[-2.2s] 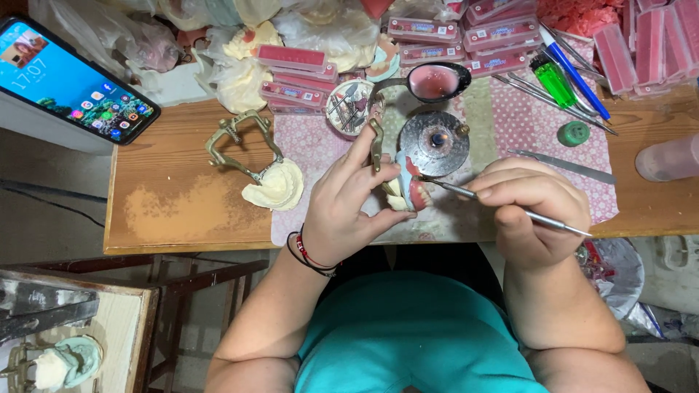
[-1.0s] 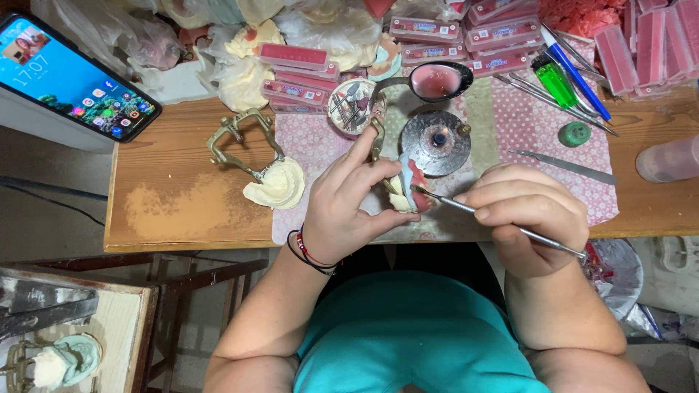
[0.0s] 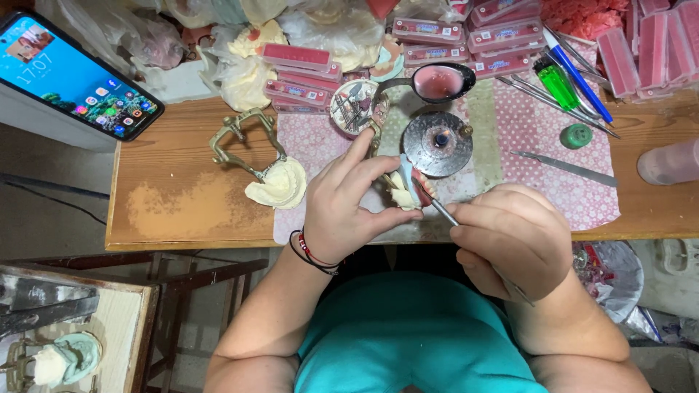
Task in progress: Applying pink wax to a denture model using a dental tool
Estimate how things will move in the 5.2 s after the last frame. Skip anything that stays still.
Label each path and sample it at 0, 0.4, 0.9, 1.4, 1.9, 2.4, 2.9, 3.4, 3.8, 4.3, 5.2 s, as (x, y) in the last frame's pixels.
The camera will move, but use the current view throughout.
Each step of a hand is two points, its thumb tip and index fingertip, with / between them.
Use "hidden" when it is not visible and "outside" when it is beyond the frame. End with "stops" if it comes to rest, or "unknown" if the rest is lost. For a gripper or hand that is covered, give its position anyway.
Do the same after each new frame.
double-ended metal wax spatula: (476, 245) (485, 253) (499, 226) (492, 214) (499, 227) (495, 226) (491, 233) (501, 246) (485, 220) (524, 222) (513, 160)
left hand: (419, 213)/(394, 162) (422, 215)/(394, 163) (421, 221)/(392, 166) (422, 227)/(394, 167) (419, 224)/(393, 167) (422, 226)/(392, 166) (423, 220)/(392, 163) (423, 221)/(391, 166) (422, 225)/(392, 165) (419, 222)/(389, 164) (413, 218)/(378, 159)
right hand: (462, 254)/(454, 236) (475, 262)/(460, 249) (501, 239)/(473, 218) (494, 227)/(471, 207) (508, 240)/(483, 224) (495, 239)/(474, 221) (485, 241)/(471, 228) (497, 256)/(480, 242) (486, 238)/(468, 211) (532, 230)/(510, 216) (520, 151)/(507, 147)

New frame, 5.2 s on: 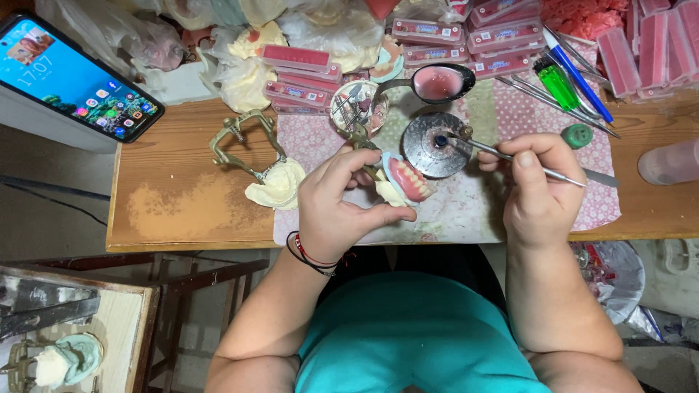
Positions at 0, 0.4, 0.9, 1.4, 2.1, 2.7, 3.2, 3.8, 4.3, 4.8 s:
pink wax denture model on brass articulator arm: (403, 180) (405, 181) (406, 182) (407, 184) (405, 183) (404, 183) (404, 182) (363, 167) (331, 165) (348, 176)
double-ended metal wax spatula: (513, 160) (514, 160) (518, 196) (490, 197) (482, 208) (488, 209) (524, 218) (539, 149) (519, 159) (502, 157)
left hand: (414, 218)/(379, 160) (416, 217)/(380, 160) (416, 220)/(382, 162) (418, 224)/(385, 165) (417, 221)/(384, 163) (416, 223)/(382, 165) (414, 222)/(380, 162) (344, 198)/(356, 141) (375, 202)/(365, 178) (386, 196)/(366, 205)
right hand: (520, 152)/(508, 148) (519, 150)/(506, 148) (529, 203)/(508, 192) (497, 207)/(477, 193) (484, 220)/(466, 205) (491, 222)/(473, 205) (522, 221)/(504, 213) (543, 162)/(533, 147) (514, 164)/(506, 152) (496, 167)/(498, 169)

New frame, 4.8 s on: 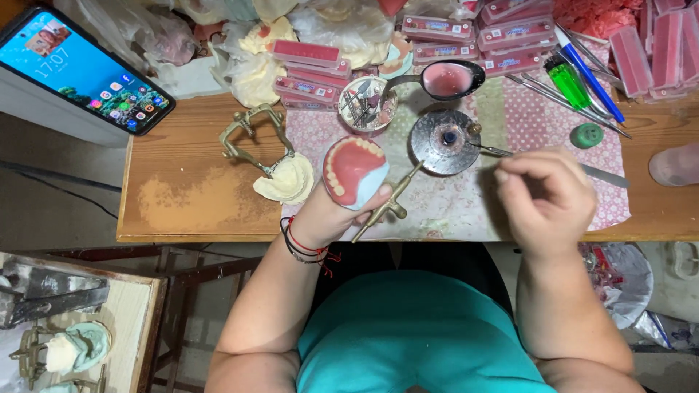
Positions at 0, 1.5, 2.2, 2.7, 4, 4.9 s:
pink wax denture model on brass articulator arm: (355, 172) (377, 175) (377, 181) (377, 180) (365, 165) (385, 171)
double-ended metal wax spatula: (518, 158) (518, 158) (518, 158) (518, 158) (524, 156) (530, 111)
left hand: (392, 192)/(372, 201) (404, 202)/(390, 160) (404, 208)/(390, 169) (405, 207)/(390, 167) (394, 195)/(376, 139) (402, 214)/(392, 143)
right hand: (503, 166)/(505, 167) (419, 208)/(425, 207) (422, 215)/(431, 207) (422, 210)/(431, 204) (529, 155)/(521, 163) (539, 108)/(527, 101)

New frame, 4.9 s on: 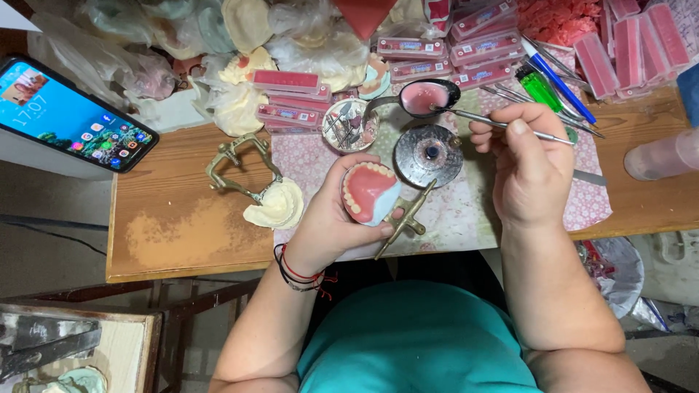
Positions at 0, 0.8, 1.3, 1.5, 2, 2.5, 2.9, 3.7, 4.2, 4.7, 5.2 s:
double-ended metal wax spatula: (505, 126) (497, 124) (499, 125) (495, 151) (497, 152) (447, 204) (433, 214) (433, 214) (441, 214) (450, 212) (498, 123)
right hand: (512, 122)/(501, 116) (503, 123)/(493, 117) (514, 126)/(502, 117) (510, 152)/(496, 146) (514, 152)/(501, 147) (465, 207)/(453, 199) (446, 222)/(437, 211) (444, 220)/(436, 211) (451, 219)/(443, 211) (460, 219)/(453, 211) (514, 117)/(505, 111)

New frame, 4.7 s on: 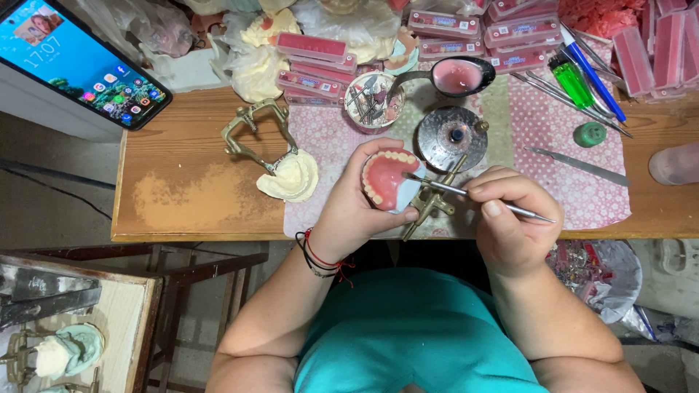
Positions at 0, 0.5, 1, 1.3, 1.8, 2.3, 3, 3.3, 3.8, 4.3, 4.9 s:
double-ended metal wax spatula: (478, 198) (537, 108) (533, 110) (534, 118) (528, 143) (488, 183) (477, 191) (485, 189) (474, 197) (472, 209) (469, 214)
left hand: (422, 219)/(396, 143) (415, 209)/(394, 144) (414, 207)/(395, 144) (414, 207)/(394, 142) (414, 207)/(395, 147) (416, 209)/(396, 146) (417, 209)/(398, 148) (417, 208)/(399, 148) (417, 205)/(396, 147) stops
right hand: (484, 207)/(477, 199) (554, 105)/(543, 98) (548, 107)/(535, 100) (551, 114)/(535, 109) (548, 141)/(533, 137) (507, 186)/(491, 176) (490, 197)/(478, 187) (499, 195)/(486, 185) (491, 204)/(474, 193) (484, 217)/(470, 206) (474, 222)/(463, 212)

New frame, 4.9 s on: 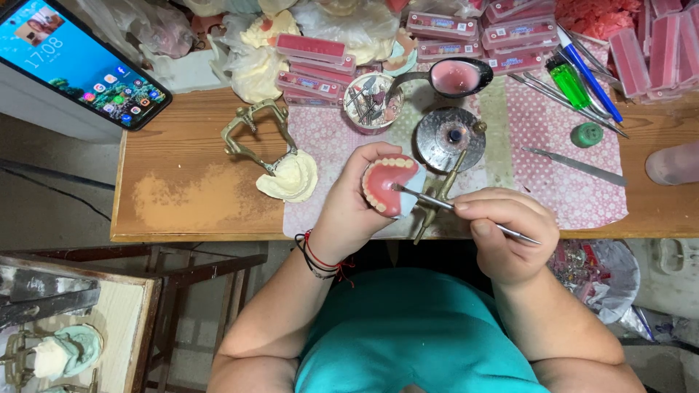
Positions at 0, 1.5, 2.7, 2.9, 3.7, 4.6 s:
double-ended metal wax spatula: (466, 214) (473, 204) (531, 154) (527, 147) (529, 149) (531, 151)
left hand: (412, 203)/(393, 148) (410, 204)/(393, 147) (411, 208)/(397, 147) (415, 210)/(401, 149) (413, 207)/(401, 151) (407, 214)/(372, 163)
right hand: (472, 222)/(461, 213) (482, 213)/(469, 203) (559, 155)/(534, 149) (544, 139)/(531, 141) (542, 142)/(534, 143) (545, 144)/(536, 145)

